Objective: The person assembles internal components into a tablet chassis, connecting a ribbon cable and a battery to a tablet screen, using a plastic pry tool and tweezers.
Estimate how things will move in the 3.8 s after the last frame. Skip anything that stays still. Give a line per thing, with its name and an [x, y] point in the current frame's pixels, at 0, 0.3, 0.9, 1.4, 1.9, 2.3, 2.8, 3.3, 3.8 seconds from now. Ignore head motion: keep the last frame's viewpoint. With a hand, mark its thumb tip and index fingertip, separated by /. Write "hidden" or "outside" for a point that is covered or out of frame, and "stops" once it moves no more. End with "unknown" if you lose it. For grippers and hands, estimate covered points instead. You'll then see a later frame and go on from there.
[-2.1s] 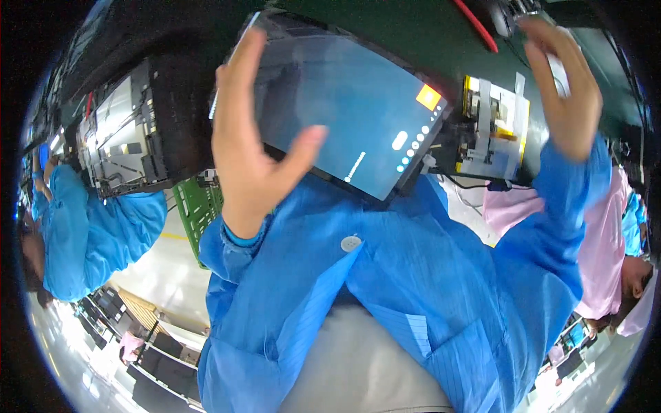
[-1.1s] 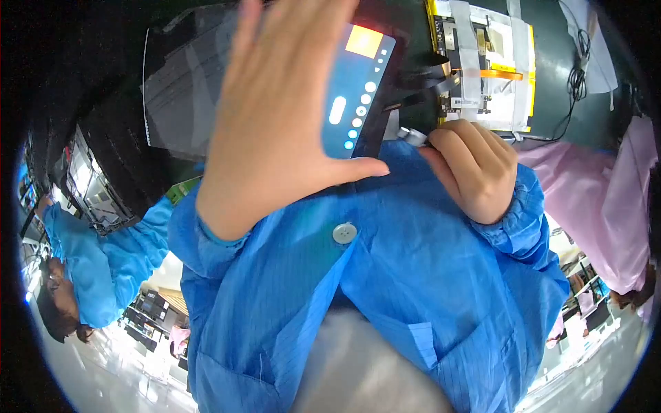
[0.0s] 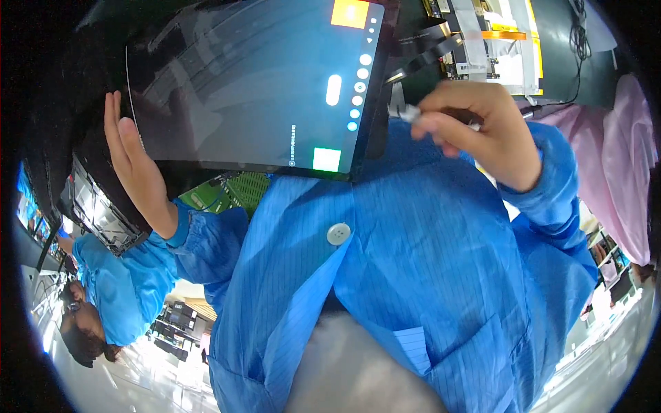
black tablet screen assembly with ribbon cables: [253, 88] [254, 85] [261, 83] [226, 95] [214, 106] [214, 106] [234, 88] [248, 77] [249, 71]
short black USB adapter cable: [470, 122] [464, 108] [467, 100] [473, 101] [473, 101] [473, 101] [473, 101] [467, 110] [543, 14]
left hand: [122, 118]/[114, 93] [125, 111]/[125, 85] [133, 112]/[131, 84] [316, 150]/[213, 77] [206, 182]/[129, 179] [172, 174]/[110, 169] [396, 109]/outside [367, 106]/outside [352, 193]/[410, 126]
right hand: [423, 123]/[427, 129] [407, 119]/[419, 103] [400, 118]/[412, 103] unknown

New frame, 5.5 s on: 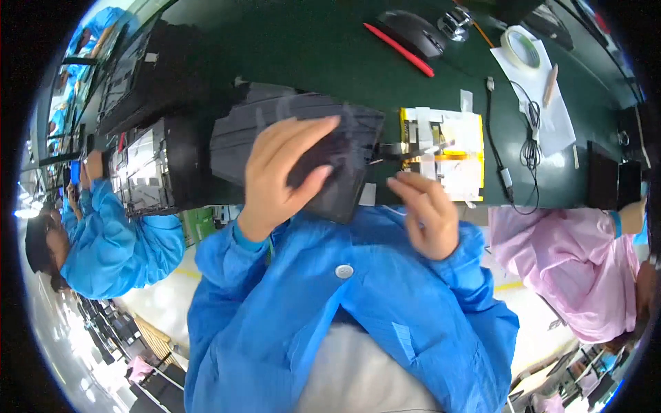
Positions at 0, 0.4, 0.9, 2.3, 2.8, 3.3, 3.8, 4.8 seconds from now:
black tablet screen assembly with ribbon cables: [299, 150] [295, 151] [293, 132] [267, 137] [279, 147] [314, 149] [310, 155] [286, 99]
red pen-like tool: [400, 50] [400, 50] [400, 50] [365, 24] [388, 43] [416, 225] [412, 234] [512, 168]
left hand: [345, 170]/[356, 125] [302, 210]/[302, 166] [253, 160]/[254, 133] [206, 128]/[202, 97] [266, 165]/[238, 120] [265, 191]/[222, 122] [264, 195]/[224, 127] [278, 152]/[210, 110]
right hand: [417, 202]/[404, 177] [371, 219]/[351, 187] [400, 183]/[397, 149] [394, 43]/[383, 23] [406, 42]/[385, 25] [385, 188]/[389, 193] [371, 189]/[384, 198] [472, 139]/[467, 110]

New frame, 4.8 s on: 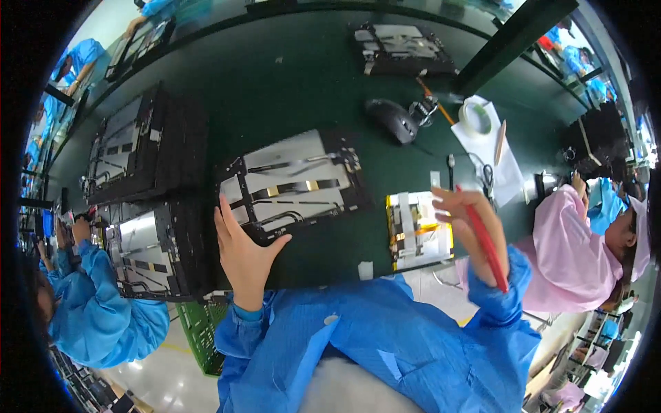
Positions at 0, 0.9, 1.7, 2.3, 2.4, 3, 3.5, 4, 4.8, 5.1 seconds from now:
black tablet screen assembly with ribbon cables: [291, 186] [263, 34] [218, 60] [218, 60] [218, 60] hidden hidden hidden hidden hidden
black tablet screen assembly with ribbon cables: [143, 251] [143, 251] [143, 251] [148, 249] [143, 254] [303, 227] [312, 220] [309, 219] [300, 239] [280, 217]
red pen-like tool: [483, 240] [455, 100] [360, 151] stops
left hand: [286, 235]/[223, 193] [246, 60]/[211, 42] [162, 280]/[127, 270] [103, 272]/[104, 266] [100, 286]/[101, 276] [258, 259]/[239, 235] [317, 213]/[308, 203] [226, 195]/[221, 183] [201, 216]/[208, 196] [135, 286]/[128, 232]
right hand: [453, 220]/[448, 199] [430, 94]/[423, 91] [367, 106]/[335, 93] [178, 240]/[192, 191] [171, 237]/[187, 186] [398, 176]/[386, 166] [341, 226]/[321, 189] [393, 219]/[385, 206] [401, 272]/[377, 263] [408, 225]/[378, 234]

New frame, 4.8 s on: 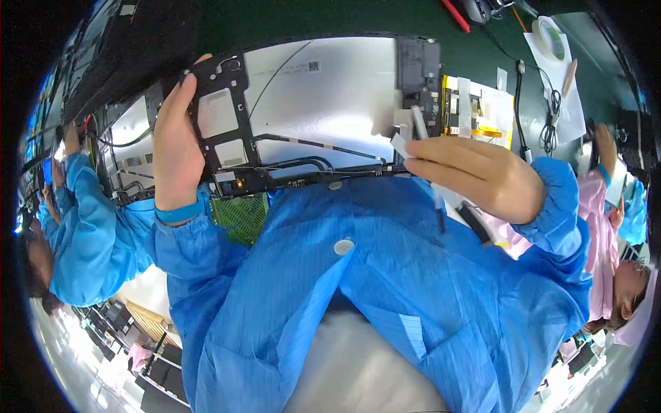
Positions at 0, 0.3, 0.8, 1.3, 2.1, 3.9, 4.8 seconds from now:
black tablet screen assembly with ribbon cables: [315, 112] [289, 81] [339, 123] [322, 117] [330, 95] stops
left hand: [181, 94]/[194, 69] [72, 212]/[73, 139] [224, 191]/[223, 168] [348, 160]/[369, 94] [427, 111]/[419, 109] [423, 110]/[413, 106] [422, 109]/[412, 108]
right hand: [452, 182]/[423, 162] [483, 118]/[434, 120] [471, 113]/[450, 83] [428, 114]/[429, 75] [473, 145]/[481, 120] unknown

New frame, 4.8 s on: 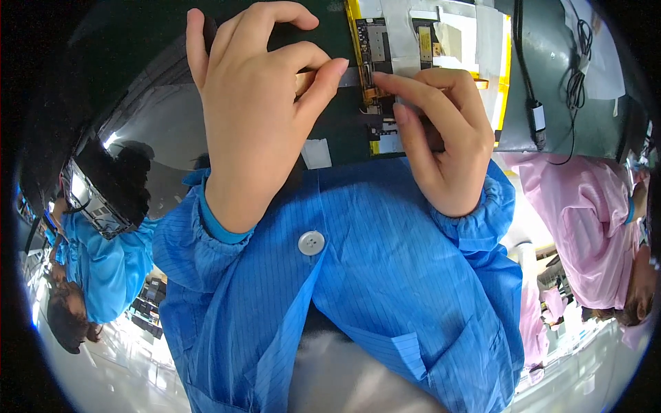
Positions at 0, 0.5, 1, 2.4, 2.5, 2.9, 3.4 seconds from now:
black tablet screen assembly with ribbon cables: [174, 122] [174, 122] [174, 122] [174, 122] [174, 122] [174, 122] [185, 142]
left hand: [330, 65]/[314, 66] [345, 67]/[325, 77] [411, 136]/[431, 114] [368, 93]/[368, 82] [365, 92]/[370, 79] [362, 98]/[368, 79] [130, 163]/[104, 145]
right hand: [400, 109]/[388, 83] [391, 121]/[377, 88] [439, 134]/[447, 85] [420, 126]/[403, 91] [418, 127]/[405, 90] [441, 106]/[428, 72] [474, 65]/[450, 24]

